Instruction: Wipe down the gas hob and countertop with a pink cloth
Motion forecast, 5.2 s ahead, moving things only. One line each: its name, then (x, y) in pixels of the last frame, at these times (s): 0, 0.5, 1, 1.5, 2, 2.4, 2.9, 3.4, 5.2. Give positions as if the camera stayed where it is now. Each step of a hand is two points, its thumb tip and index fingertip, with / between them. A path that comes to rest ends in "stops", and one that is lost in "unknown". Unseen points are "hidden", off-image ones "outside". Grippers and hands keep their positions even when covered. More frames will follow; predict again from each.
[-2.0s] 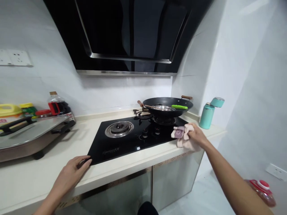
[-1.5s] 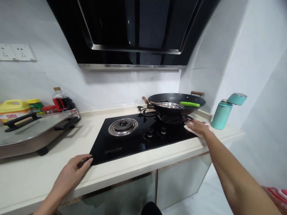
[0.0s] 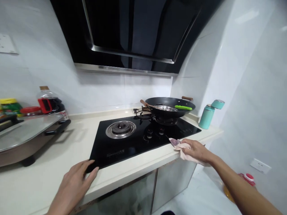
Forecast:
pink cloth: (185, 150) (195, 131) (180, 139) (158, 152) (127, 173) (180, 146) (171, 149) (165, 154) hidden
right hand: (184, 149)/(181, 147) (192, 124)/(192, 121) unknown

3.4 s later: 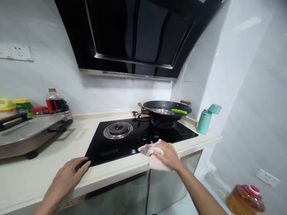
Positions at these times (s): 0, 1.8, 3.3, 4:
pink cloth: (156, 156) hidden (130, 168) (90, 185)
left hand: (89, 163)/(88, 160) (87, 166)/(89, 162) (148, 168)/(147, 160) (108, 199)/(113, 172)

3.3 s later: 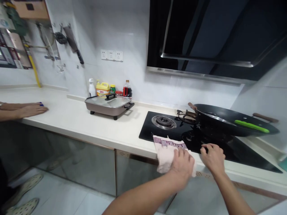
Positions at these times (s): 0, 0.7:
pink cloth: (170, 154) (144, 148)
left hand: (190, 164)/(190, 156) (153, 164)/(160, 148)

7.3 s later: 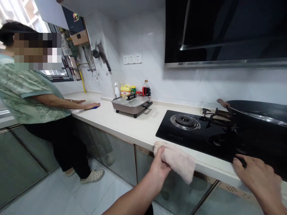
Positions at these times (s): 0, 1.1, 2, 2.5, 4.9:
pink cloth: (176, 160) (157, 138) (194, 143) (158, 129) (151, 129)
left hand: (162, 147)/(164, 147) (165, 139)/(160, 130) (214, 149)/(211, 140) (165, 127)/(163, 122) (157, 124)/(157, 123)
right hand: (236, 159)/(237, 156) (235, 157)/(235, 155) (235, 157)/(235, 155) (234, 157)/(235, 156) (225, 159)/(233, 157)

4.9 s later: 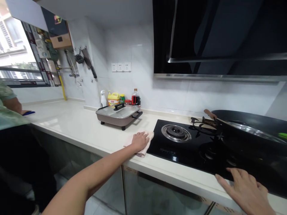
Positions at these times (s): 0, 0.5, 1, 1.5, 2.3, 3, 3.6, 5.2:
pink cloth: (142, 143) (149, 149) (158, 131) (161, 130) (189, 147) (202, 137) (192, 131) hidden
left hand: (148, 138)/(148, 137) (155, 141)/(155, 137) (163, 126)/(160, 124) (165, 125)/(162, 124) (203, 147)/(202, 142) (213, 137)/(209, 134) (194, 127)/(191, 125) unknown
right hand: (221, 176)/(226, 171) (221, 178)/(224, 171) (230, 181)/(227, 172) (232, 178)/(227, 170) (232, 175)/(227, 169) (237, 174)/(230, 168) (236, 175)/(229, 169) (237, 175)/(232, 172)

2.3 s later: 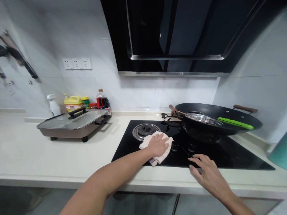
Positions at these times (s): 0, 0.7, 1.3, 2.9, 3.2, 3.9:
pink cloth: (158, 147) (170, 133) (162, 128) hidden (132, 141) (151, 159)
left hand: (169, 144)/(169, 139) (178, 132)/(176, 128) (164, 125)/(161, 123) unknown

